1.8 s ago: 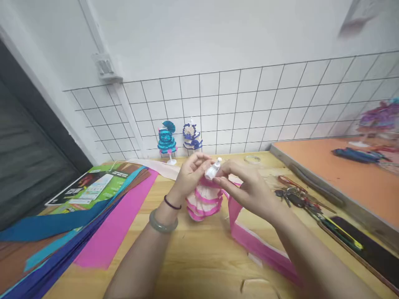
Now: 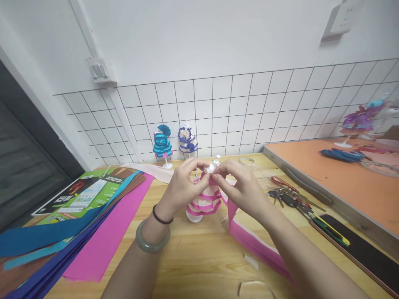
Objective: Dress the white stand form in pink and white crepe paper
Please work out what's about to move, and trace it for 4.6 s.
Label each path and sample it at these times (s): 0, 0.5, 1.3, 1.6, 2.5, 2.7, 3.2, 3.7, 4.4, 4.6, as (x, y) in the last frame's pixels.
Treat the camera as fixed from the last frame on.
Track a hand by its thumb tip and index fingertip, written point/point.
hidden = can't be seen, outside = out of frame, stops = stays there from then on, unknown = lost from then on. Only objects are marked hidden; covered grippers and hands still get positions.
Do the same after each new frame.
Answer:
long pink crepe paper strip: (240, 232) (240, 231) (244, 233) (244, 234) (244, 238) (244, 237) (244, 237) (247, 236) (248, 232) (249, 232)

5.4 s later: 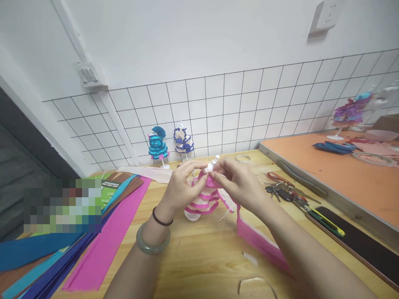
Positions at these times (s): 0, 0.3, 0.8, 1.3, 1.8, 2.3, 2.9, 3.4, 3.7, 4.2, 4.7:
long pink crepe paper strip: (246, 232) (245, 232) (245, 233) (246, 232) (249, 219) (247, 217) (243, 220) (244, 222) (243, 223) (241, 224) (240, 220)
left hand: (206, 176)/(210, 167) (204, 174)/(209, 166) (208, 175)/(207, 167) (203, 171)/(202, 162) (201, 169)/(203, 163) (198, 170)/(201, 163) (199, 171)/(200, 164) (198, 170)/(199, 164) (197, 170)/(198, 163) (196, 166)/(192, 150) (202, 169)/(196, 151)
right hand: (213, 173)/(212, 173) (213, 172)/(212, 173) (212, 174)/(215, 174) (212, 175)/(214, 175) (213, 176)/(216, 172) (217, 170)/(218, 178) (216, 169)/(220, 178) (216, 169)/(221, 177) (214, 169)/(217, 175) (213, 170)/(207, 172) (211, 173)/(206, 175)

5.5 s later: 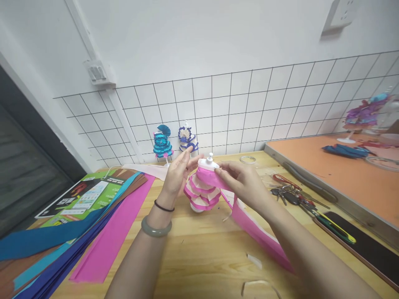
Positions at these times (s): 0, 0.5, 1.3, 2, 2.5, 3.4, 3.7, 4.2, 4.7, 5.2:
long pink crepe paper strip: (244, 221) (246, 219) (248, 217) (248, 215) (241, 225) (246, 228) (247, 228) (247, 233) (246, 232) (245, 230)
left hand: (188, 153)/(194, 146) (210, 166)/(202, 150) (210, 166)/(202, 151) (210, 168)/(203, 152) (211, 169)/(203, 152) (211, 174)/(208, 166) (210, 172)/(208, 167) (210, 176)/(206, 170) (210, 175)/(210, 166) (209, 175)/(209, 167)
right hand: (218, 171)/(215, 173) (220, 168)/(216, 169) (219, 170)/(211, 171) (220, 170)/(210, 170) (216, 174)/(209, 172) (218, 174)/(214, 175) (219, 176)/(214, 179) (215, 178)/(211, 183) (216, 175)/(214, 176) (215, 174)/(216, 177)

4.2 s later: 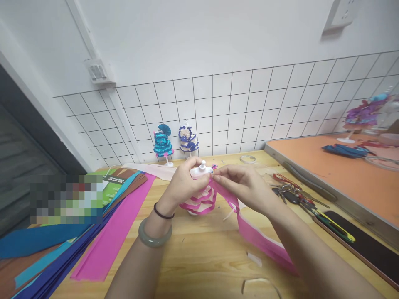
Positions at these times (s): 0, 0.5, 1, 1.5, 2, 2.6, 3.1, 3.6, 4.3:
white dress form with pink and white ruffled skirt: (199, 191) (200, 191) (200, 191) (200, 191) (202, 191) (202, 191) (204, 189) (206, 186) (206, 184)
long pink crepe paper strip: (248, 232) (247, 230) (246, 229) (243, 231) (243, 230) (243, 227) (243, 224) (242, 224) (243, 221)
left hand: (210, 175)/(207, 169) (211, 174)/(211, 165) (210, 174)/(209, 166) (210, 176)/(209, 168) (212, 173)/(213, 168) (211, 175)/(212, 166) (213, 174)/(198, 142) (206, 162)/(195, 143) (214, 167)/(201, 146)
right hand: (216, 177)/(212, 182) (217, 174)/(215, 175) (216, 173)/(216, 176) (217, 176)/(214, 179) (216, 175)/(217, 179) (218, 175)/(212, 163) (219, 175)/(215, 159) stops

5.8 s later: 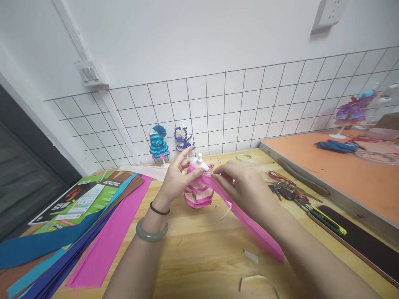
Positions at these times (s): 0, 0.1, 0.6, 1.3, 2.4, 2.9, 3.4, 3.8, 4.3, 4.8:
long pink crepe paper strip: (243, 216) (243, 216) (242, 220) (241, 221) (242, 218) (241, 220) (249, 216) (218, 178) (250, 213) (248, 213)
left hand: (203, 169)/(193, 145) (203, 169)/(192, 145) (203, 171)/(192, 145) (200, 170)/(199, 160) (208, 174)/(203, 168) (209, 176)/(204, 168) (206, 174)/(200, 167) stops
right hand: (216, 175)/(216, 181) (215, 174)/(216, 181) (215, 173)/(214, 179) (212, 176)/(208, 179) (213, 175)/(209, 175) (214, 176)/(211, 181) (214, 175)/(216, 182) (217, 171)/(217, 176) stops

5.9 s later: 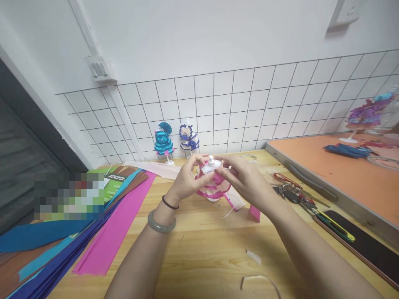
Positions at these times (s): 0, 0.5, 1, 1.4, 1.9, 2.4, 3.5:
white dress form with pink and white ruffled skirt: (213, 181) (218, 177) (223, 186) stops
long pink crepe paper strip: (254, 212) (256, 207) (259, 205) stops
left hand: (213, 175)/(207, 167) (211, 168)/(208, 150) (216, 171)/(215, 161) (215, 171)/(217, 170) (215, 172)/(218, 172) (212, 171)/(214, 172) (213, 173)/(215, 174)
right hand: (220, 169)/(213, 160) (225, 163)/(224, 158) (231, 157)/(229, 155) (229, 159)/(227, 157) stops

